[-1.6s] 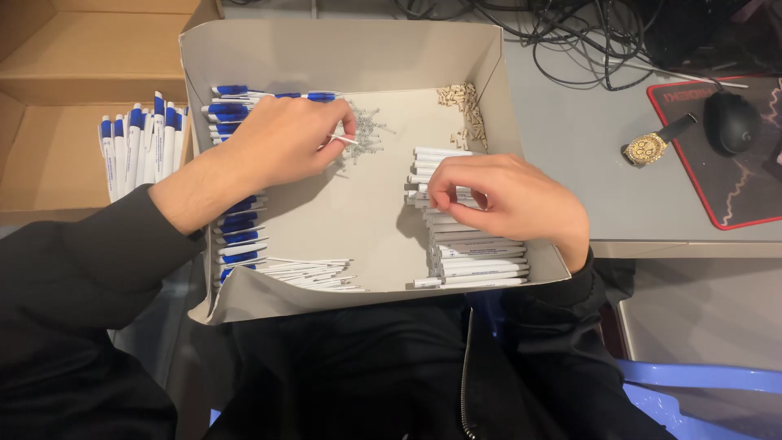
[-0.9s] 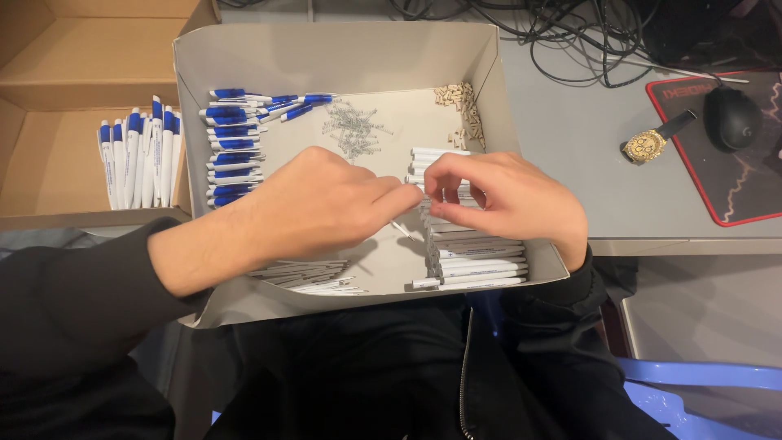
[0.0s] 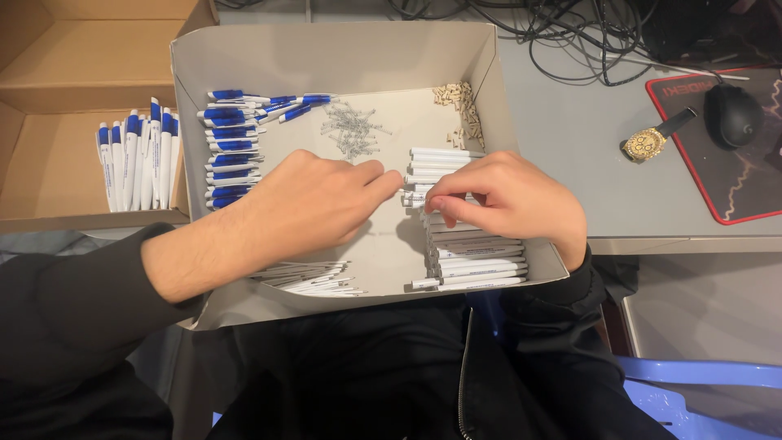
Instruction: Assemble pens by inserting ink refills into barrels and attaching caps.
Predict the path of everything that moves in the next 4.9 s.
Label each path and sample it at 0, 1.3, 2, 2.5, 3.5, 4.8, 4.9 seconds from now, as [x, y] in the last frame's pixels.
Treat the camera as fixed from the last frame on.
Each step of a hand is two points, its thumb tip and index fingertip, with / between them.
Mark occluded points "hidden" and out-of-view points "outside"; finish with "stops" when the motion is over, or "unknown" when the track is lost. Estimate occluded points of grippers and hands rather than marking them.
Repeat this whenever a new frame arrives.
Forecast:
white pen barrel: [440, 152] [440, 152] [440, 152] [421, 153] [407, 177] [360, 190] [357, 193]
left hand: [359, 201]/[371, 193] [384, 214]/[386, 210] [301, 187]/[338, 177] [293, 180]/[317, 190] [318, 157]/[317, 170] [298, 176]/[313, 181] [288, 177]/[317, 179]
right hand: [438, 199]/[441, 219] [443, 208]/[436, 222] [440, 135]/[437, 145] [441, 141]/[450, 152] [422, 182]/[428, 169] [451, 108]/[475, 119] [448, 108]/[472, 121]

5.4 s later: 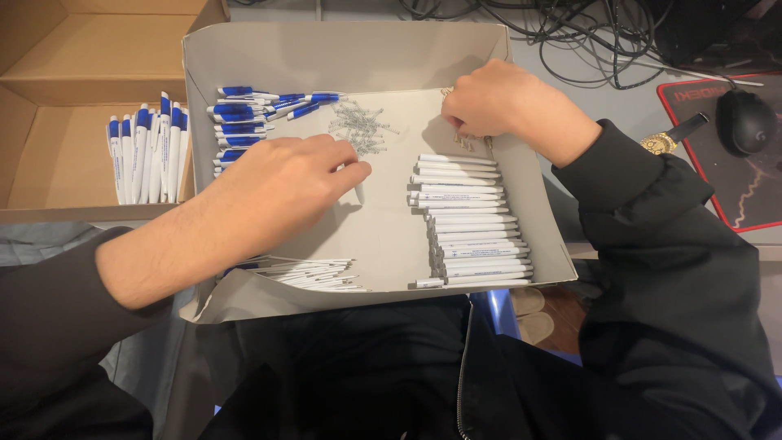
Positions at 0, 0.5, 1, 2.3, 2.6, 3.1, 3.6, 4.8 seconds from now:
white pen barrel: [359, 192] [360, 194] [355, 196] [364, 185] [362, 185] [362, 186] [364, 191] [382, 180]
left hand: [306, 178]/[336, 179] [311, 180]/[349, 175] [323, 176]/[333, 184] [362, 171]/[345, 152] [359, 173]/[346, 152] [291, 130]/[292, 135] [282, 117]/[278, 117] [313, 101]/[308, 88]
right hand: [474, 118]/[475, 128] [475, 114]/[482, 126] [438, 131]/[439, 129] [370, 165]/[356, 163] [378, 167]/[375, 169] [367, 178]/[349, 172] [371, 185]/[362, 186] [384, 181]/[347, 195]

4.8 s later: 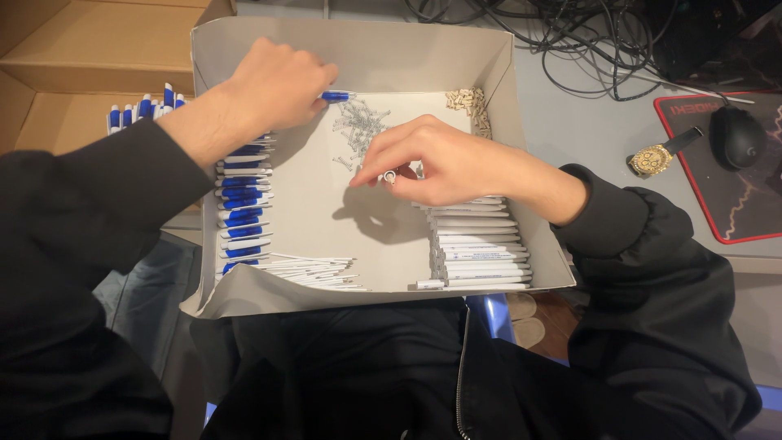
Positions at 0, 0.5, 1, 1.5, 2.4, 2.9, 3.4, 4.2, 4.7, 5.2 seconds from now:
white pen barrel: [389, 178] [386, 174] [389, 149] [401, 126] [400, 148] [397, 163] [393, 175] [404, 170] [386, 175] [397, 194]
blue pen cap with white clip: [335, 97] [339, 96] [342, 79] [327, 108] [342, 149] [351, 168] [357, 177] [349, 172] [301, 179] [324, 194]
left hand: [318, 98]/[313, 85] [323, 96]/[307, 98] [323, 79]/[312, 70] [315, 113]/[306, 105] [324, 147]/[323, 139] [347, 182]/[352, 159] [359, 182]/[368, 172] [356, 176]/[370, 164] [314, 185]/[329, 175] [330, 206]/[344, 188]
right hand: [390, 179]/[353, 192] [388, 180]/[353, 184] [376, 162]/[358, 153] [379, 134]/[363, 123] [377, 160]/[378, 159] [376, 178]/[360, 171] [380, 185]/[393, 198] [396, 185]/[360, 168] [449, 171]/[433, 175] [446, 194]/[445, 203]

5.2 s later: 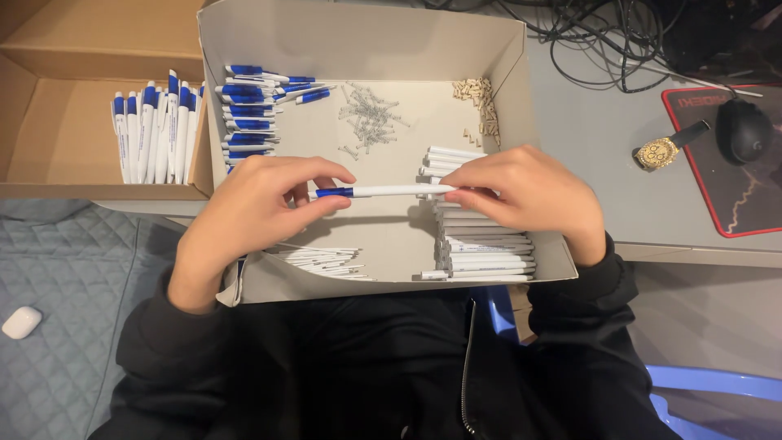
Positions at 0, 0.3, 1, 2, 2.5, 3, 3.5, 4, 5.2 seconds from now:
left hand: [336, 202]/[351, 183] [343, 212]/[340, 187] [338, 206]/[344, 196] [344, 205]/[361, 192] [344, 207]/[361, 193] [347, 208]/[364, 193] [345, 207]/[361, 194] [347, 218]/[361, 195] [347, 216]/[359, 197]
right hand: [453, 190]/[451, 199] [454, 188]/[451, 199] [458, 180]/[453, 199] [458, 183]/[464, 209] [458, 186]/[443, 189] [455, 186]/[457, 208] [459, 185]/[445, 184] [455, 185]/[450, 202] [450, 193]/[461, 214]

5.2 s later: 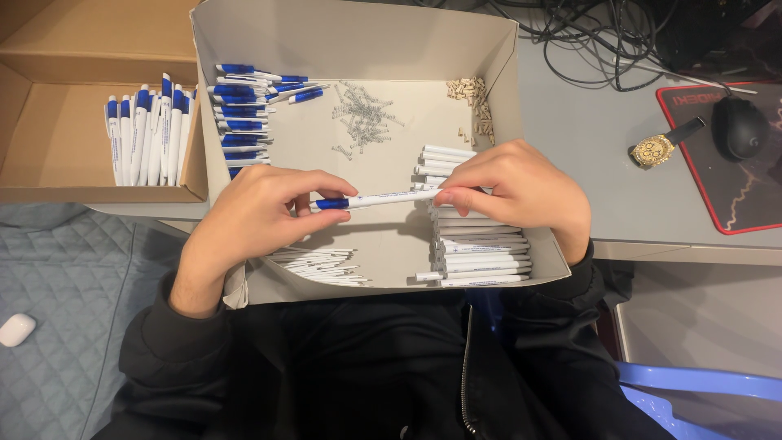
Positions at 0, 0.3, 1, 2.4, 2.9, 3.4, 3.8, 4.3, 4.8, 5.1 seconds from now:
left hand: [339, 216]/[351, 196] [337, 206]/[351, 196] [337, 215]/[350, 199] [337, 207]/[351, 199] [341, 214]/[351, 199] [338, 218]/[349, 196] [334, 199]/[352, 202] [338, 213]/[348, 197] [338, 213]/[349, 196] [334, 200]/[350, 205]
right hand: [442, 191]/[454, 212] [444, 188]/[453, 207] [444, 190]/[445, 205] [441, 192]/[453, 211] [442, 187]/[443, 204] [447, 186]/[459, 209] [445, 196]/[448, 205] [444, 192]/[447, 208] [442, 188]/[453, 214] [441, 198]/[442, 201]

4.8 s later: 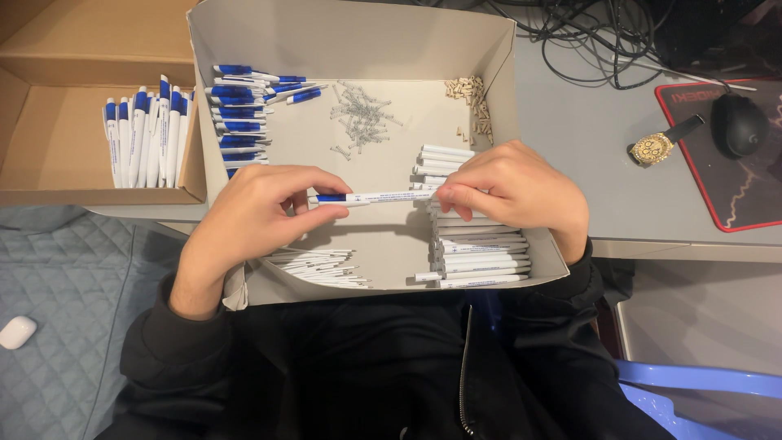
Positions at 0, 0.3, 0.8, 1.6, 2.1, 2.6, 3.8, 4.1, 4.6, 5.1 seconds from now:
right hand: [441, 188]/[452, 214] [440, 197]/[440, 200] [442, 192]/[446, 209] [443, 191]/[447, 204] [443, 190]/[453, 213] [443, 189]/[461, 216] [442, 185]/[459, 214] [441, 194]/[442, 204] [442, 190]/[447, 218] [442, 194]/[442, 205]

